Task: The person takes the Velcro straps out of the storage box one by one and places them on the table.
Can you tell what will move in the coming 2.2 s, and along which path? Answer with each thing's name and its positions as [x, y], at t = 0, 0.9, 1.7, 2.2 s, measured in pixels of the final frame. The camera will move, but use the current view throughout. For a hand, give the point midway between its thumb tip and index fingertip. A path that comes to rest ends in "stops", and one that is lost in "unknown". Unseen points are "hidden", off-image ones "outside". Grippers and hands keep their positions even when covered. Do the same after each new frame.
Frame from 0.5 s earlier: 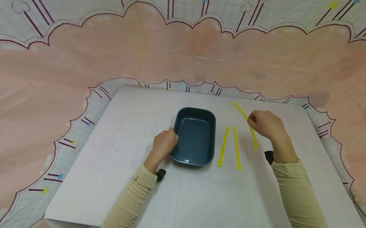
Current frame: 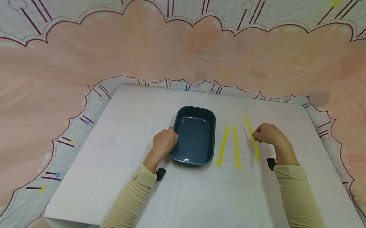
yellow Velcro strap: [253, 137] [248, 145] stops
right hand: [250, 137] [245, 144] stops

